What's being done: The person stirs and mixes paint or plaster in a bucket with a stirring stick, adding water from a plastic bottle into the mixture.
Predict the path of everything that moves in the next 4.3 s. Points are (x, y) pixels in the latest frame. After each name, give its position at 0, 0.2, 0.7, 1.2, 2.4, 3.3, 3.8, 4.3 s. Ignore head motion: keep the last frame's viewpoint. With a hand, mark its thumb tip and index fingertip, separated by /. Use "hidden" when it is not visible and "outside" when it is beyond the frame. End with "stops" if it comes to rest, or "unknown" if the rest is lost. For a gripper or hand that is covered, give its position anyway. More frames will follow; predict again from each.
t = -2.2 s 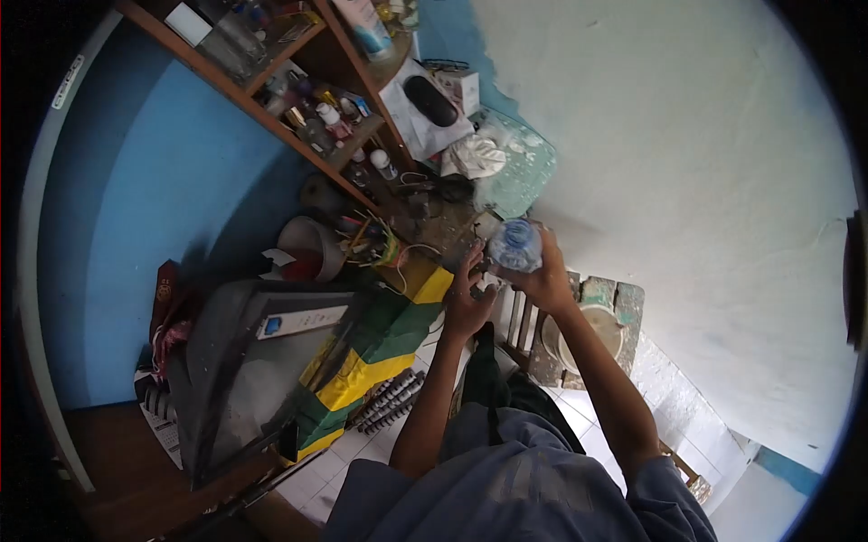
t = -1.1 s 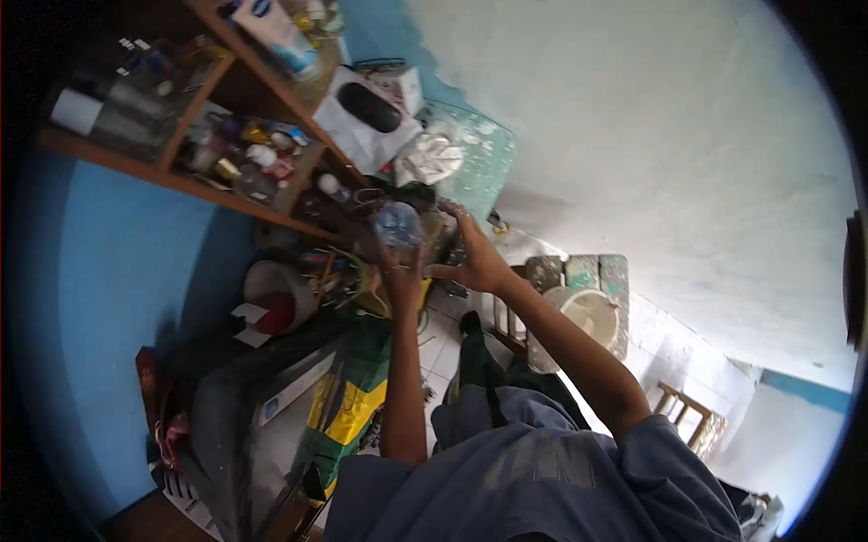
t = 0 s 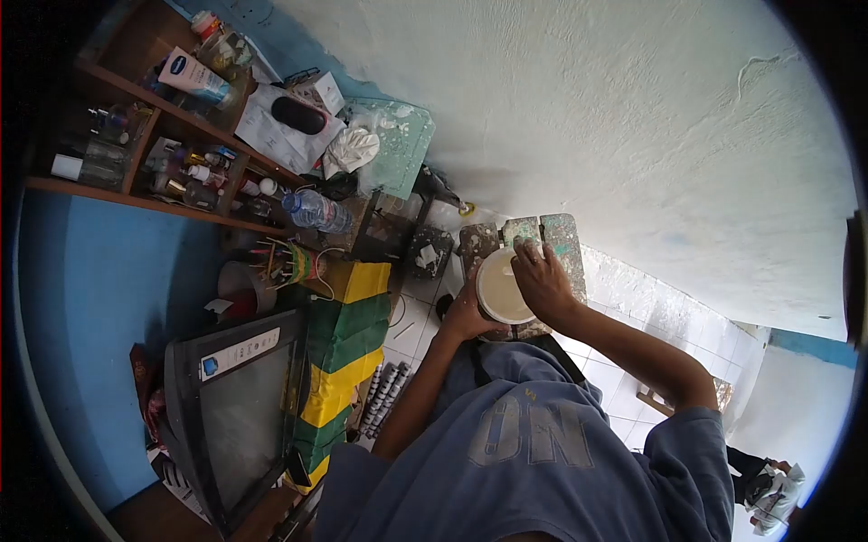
right hand: (523, 279)/(520, 259) (527, 291)/(526, 276) (504, 296)/(505, 298) (525, 286)/(527, 287) (508, 295)/(517, 296) (505, 289)/(507, 291) (527, 289)/(529, 291) (509, 295)/(509, 296)

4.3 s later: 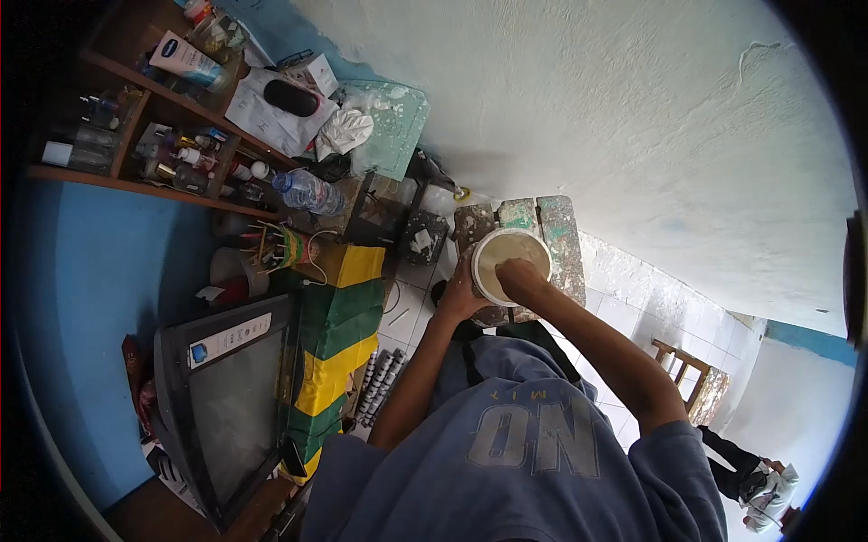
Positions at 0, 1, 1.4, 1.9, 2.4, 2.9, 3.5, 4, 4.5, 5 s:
paint-coated stirring stick: hidden hidden (523, 287) (517, 269) (510, 251) hidden hidden (490, 262) (494, 255) (498, 247)
right hand: (506, 277)/(506, 278) (508, 272)/(508, 278) (523, 266)/(527, 269) (497, 274)/(499, 276) (522, 272)/(523, 274) (504, 267)/(507, 267) (513, 261)/(516, 262) (507, 266)/(509, 268) (508, 269)/(509, 271) (515, 258)/(518, 259)

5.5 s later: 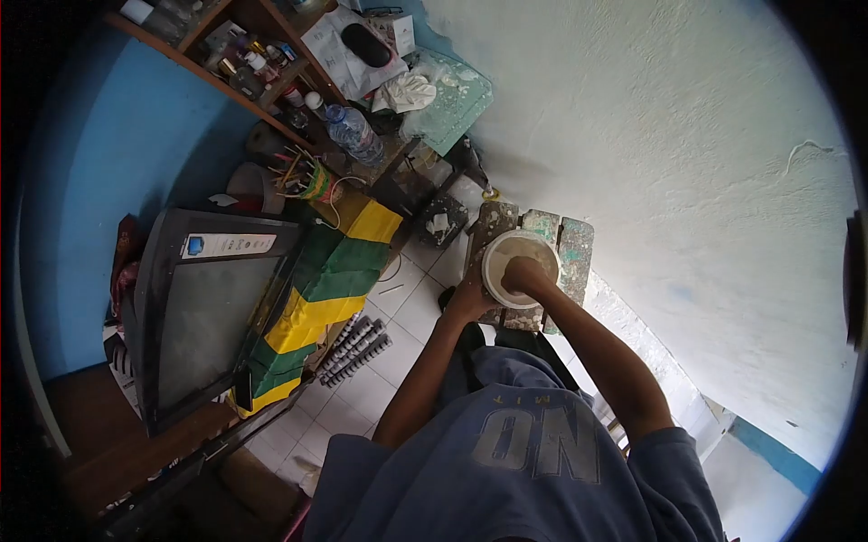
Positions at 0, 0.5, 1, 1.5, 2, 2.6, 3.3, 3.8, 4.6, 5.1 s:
paint-coated stirring stick: (518, 265) (522, 283) (519, 271) (515, 259) hidden hidden hidden hidden hidden hidden
right hand: (509, 281)/(513, 282) (524, 268)/(529, 269) (506, 277)/(509, 278) (528, 279)/(531, 280) (515, 271)/(516, 272) (522, 278)/(527, 277) (499, 270)/(503, 269) (514, 271)/(516, 271) (526, 269)/(528, 272) (514, 279)/(517, 279)

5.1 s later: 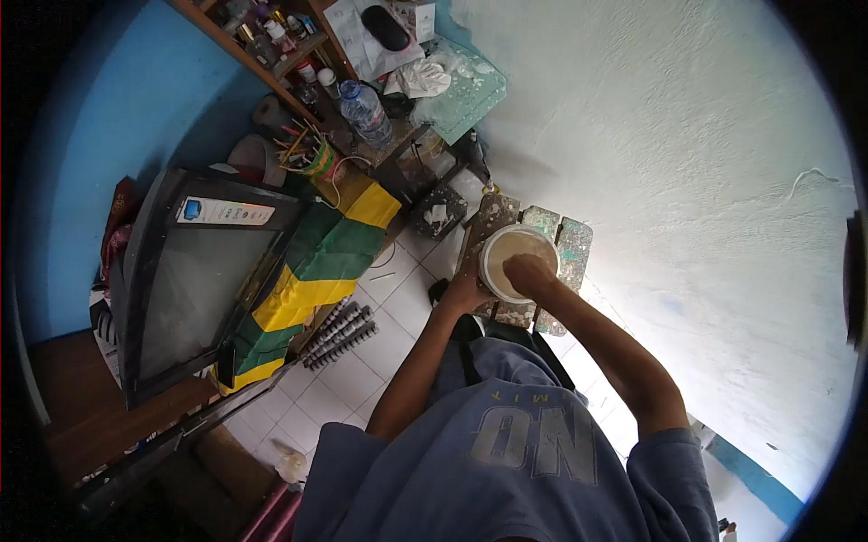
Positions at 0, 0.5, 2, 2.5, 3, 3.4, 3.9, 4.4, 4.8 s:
paint-coated stirring stick: hidden hidden (515, 249) (522, 287) (526, 284) (523, 282) (527, 283) (522, 275) (519, 269)
right hand: (512, 273)/(514, 274) (517, 266)/(517, 266) (528, 262)/(529, 264) (510, 276)/(517, 278) (529, 270)/(532, 268) (520, 280)/(523, 281) (525, 271)/(524, 264) (513, 272)/(516, 268) (510, 259)/(509, 262)

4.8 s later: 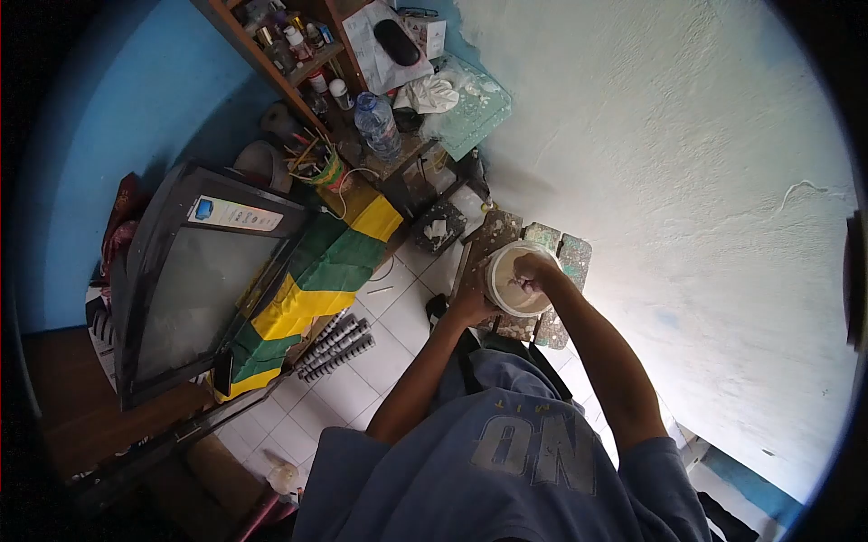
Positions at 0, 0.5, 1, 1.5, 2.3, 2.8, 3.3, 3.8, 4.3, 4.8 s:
paint-coated stirring stick: (521, 283) (530, 294) (524, 281) (518, 269) (531, 297) (523, 285) (515, 272) (515, 259) (519, 288) hidden
right hand: (513, 273)/(511, 276) (531, 276)/(534, 277) (518, 277)/(519, 279) (527, 284)/(529, 287) (521, 280)/(522, 283) (515, 279)/(516, 279) (532, 284)/(532, 285) (528, 277)/(530, 280) (533, 296)/(534, 297) (519, 291)/(521, 293)

